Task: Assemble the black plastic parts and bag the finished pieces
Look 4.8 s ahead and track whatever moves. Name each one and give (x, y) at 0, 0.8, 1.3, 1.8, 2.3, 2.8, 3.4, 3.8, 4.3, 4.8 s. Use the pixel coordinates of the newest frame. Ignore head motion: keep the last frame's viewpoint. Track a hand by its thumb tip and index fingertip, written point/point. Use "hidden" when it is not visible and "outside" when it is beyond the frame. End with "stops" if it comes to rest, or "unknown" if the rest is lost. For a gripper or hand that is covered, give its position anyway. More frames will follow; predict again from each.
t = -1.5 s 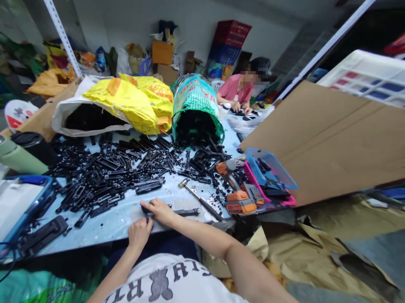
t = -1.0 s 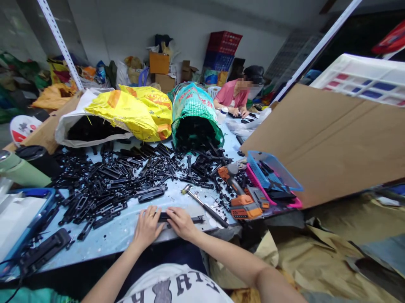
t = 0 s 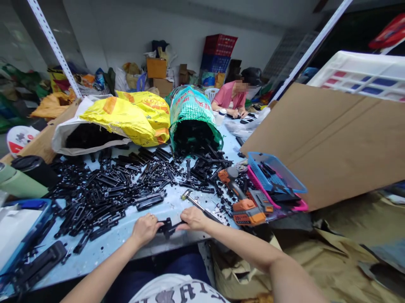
black plastic folding assembly: (167, 227) (157, 215) (147, 206) stops
black plastic base bar: hidden hidden hidden (156, 152) (159, 194) (169, 222) (163, 216) (159, 212) (153, 214) (156, 229)
short black plastic arm: hidden hidden hidden hidden (108, 193) (123, 203) (146, 218) (148, 212) (145, 222) (141, 231)
left hand: (162, 225)/(157, 226) (163, 223)/(159, 205) (153, 211)/(150, 195) (119, 209)/(115, 203) (112, 192)/(110, 190) (138, 229)/(144, 227) (149, 219)/(150, 207) (149, 214)/(150, 202) (143, 208)/(147, 198) (143, 230)/(137, 219)
right hand: (177, 235)/(185, 223) (171, 187)/(170, 187) (158, 159)/(158, 157) (159, 156)/(160, 157) (158, 200)/(157, 194) (172, 226)/(172, 214) (158, 218)/(153, 206) (158, 217)/(153, 202) (150, 219)/(152, 199) (160, 182)/(158, 179)

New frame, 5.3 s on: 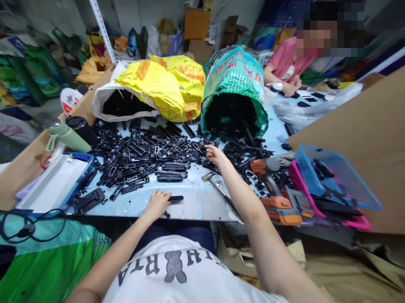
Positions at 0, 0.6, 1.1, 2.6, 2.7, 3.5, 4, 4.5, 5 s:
forked black plastic strip: hidden (194, 199) (187, 204) (197, 205) (197, 205) (197, 205) (197, 205) (197, 205) (189, 205)
left hand: (172, 201)/(174, 193) (177, 199)/(180, 195) (184, 208)/(181, 194) (187, 152)/(189, 152) (186, 155)/(187, 154) (163, 191)/(161, 192) (164, 193)/(163, 191) (164, 193)/(164, 188) (185, 210)/(187, 196)
right hand: (203, 148)/(205, 146) (198, 211)/(196, 208) (189, 209)/(193, 204) (205, 177)/(204, 174) (208, 165)/(207, 164) (193, 187)/(190, 185) (191, 198)/(188, 199) (190, 198)/(188, 201) (191, 210)/(187, 197)

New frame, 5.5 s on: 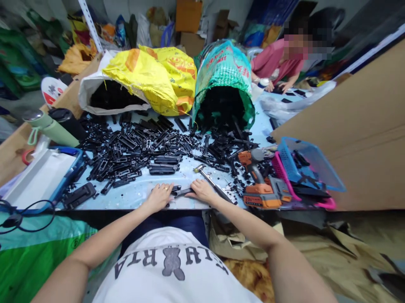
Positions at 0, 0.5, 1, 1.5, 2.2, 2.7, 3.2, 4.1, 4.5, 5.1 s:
black plastic base bar: (173, 189) (172, 186) (172, 186) (169, 191) (173, 195) (162, 174) (159, 175) stops
forked black plastic strip: (184, 192) (182, 188) (192, 186) (181, 192) hidden hidden hidden hidden hidden hidden
black plastic base bar: (180, 124) (180, 124) (180, 124) (180, 124) (180, 124) (180, 124) (178, 122) (183, 187) (177, 186) (175, 182)
short black plastic arm: hidden hidden hidden hidden hidden hidden hidden (151, 179) (161, 180) (160, 178)
left hand: (174, 197)/(175, 185) (169, 178)/(164, 182) (170, 176)/(163, 182) (167, 187)/(159, 189) (176, 212)/(178, 190) (169, 180)/(169, 171) (155, 158)/(155, 152) (154, 181)/(155, 178) (159, 182)/(162, 176) (163, 181)/(165, 172)
right hand: (186, 196)/(190, 187) (181, 190)/(190, 187) (172, 192)/(176, 180) (182, 199)/(192, 191) (169, 182)/(165, 175) (171, 151)/(171, 142) (179, 126)/(180, 123) (187, 191)/(189, 183) (172, 181)/(168, 173) (171, 179)/(167, 168)

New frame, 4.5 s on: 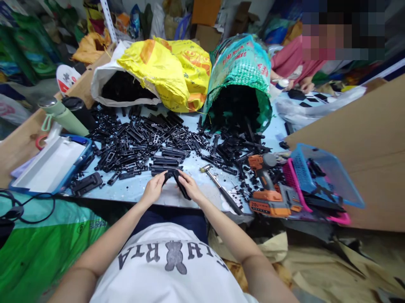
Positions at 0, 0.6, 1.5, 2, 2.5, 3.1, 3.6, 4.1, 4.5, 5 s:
black plastic base bar: (182, 184) (180, 180) (173, 191) (171, 181) (165, 189) (164, 189) (172, 190) stops
short black plastic arm: (166, 177) (166, 175) (166, 188) (166, 194) hidden hidden (164, 197) stops
forked black plastic strip: hidden hidden hidden (201, 155) (182, 193) (184, 191) (192, 196) (194, 199) stops
left hand: (165, 178)/(167, 173) (169, 178)/(172, 169) (167, 195)/(171, 183) (169, 183)/(172, 181) (181, 197)/(178, 182) (185, 196)/(184, 183) (188, 145)/(190, 147) (169, 166)/(171, 167) (155, 185)/(156, 188) (162, 187)/(163, 185)
right hand: (178, 179)/(174, 170) (178, 177)/(174, 166) (206, 145)/(208, 143) (200, 162)/(201, 158) (184, 195)/(187, 191) (186, 195)/(189, 191) (194, 198)/(194, 192) (207, 147)/(207, 146) (201, 152)/(200, 150) (187, 191)/(185, 191)

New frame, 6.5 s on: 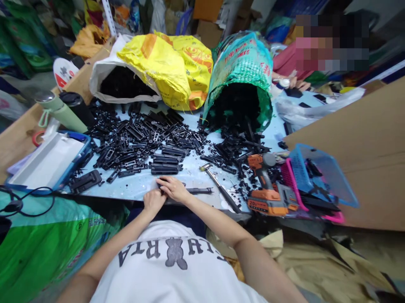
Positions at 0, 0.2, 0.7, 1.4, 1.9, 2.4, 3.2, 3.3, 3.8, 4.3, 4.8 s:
black plastic base bar: (171, 189) (172, 189) (174, 189) (178, 189) (178, 190) (187, 226) (168, 183) (170, 179) (169, 166) (164, 167) (164, 167)
black plastic base bar: hidden hidden hidden hidden hidden hidden hidden hidden (167, 118) (174, 116) (176, 187)
left hand: (165, 191)/(162, 194) (164, 189)/(162, 193) (162, 190)/(160, 193) (176, 190)/(180, 184) (176, 180)/(171, 184) (166, 219)/(182, 214) (176, 193)/(174, 180) (177, 186)/(176, 174) (167, 162)/(165, 154) (150, 145)/(151, 141) (153, 168)/(156, 163)
right hand: (161, 187)/(155, 180) (160, 185)/(155, 177) (157, 185)/(156, 177) (183, 199)/(183, 186) (191, 195)/(199, 191) (203, 213)/(184, 208) (165, 167)/(166, 148) (165, 160)/(166, 144) (171, 127)/(168, 124) (174, 122)/(173, 114) (179, 193)/(177, 184)

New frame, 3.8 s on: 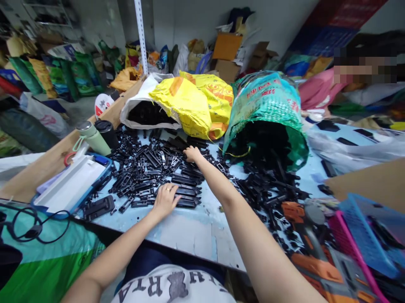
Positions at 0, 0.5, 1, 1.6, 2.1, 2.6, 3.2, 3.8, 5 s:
black plastic base bar: (184, 148) (192, 148) (191, 233) (192, 222) (190, 219) (193, 233) (189, 227) (184, 224) (183, 230)
short black plastic arm: hidden hidden (166, 200) (177, 216) (178, 232) (180, 246) (177, 243) hidden hidden
forked black plastic strip: hidden hidden hidden hidden hidden hidden hidden (209, 227) (204, 242)
left hand: (182, 199)/(181, 189) (165, 175)/(166, 170) (167, 204)/(169, 198) (181, 220)/(183, 208) (183, 219)/(186, 206) (184, 232)/(194, 225) (180, 227)/(188, 222) (192, 230)/(197, 224) (203, 250)/(199, 230)
right hand: (187, 157)/(185, 153) (192, 154)/(191, 146) (194, 241)/(191, 228) (192, 219)/(188, 203) (188, 227)/(188, 207) (236, 193)/(234, 191) (244, 162)/(245, 157) (219, 231)/(220, 224) (208, 247)/(211, 240)

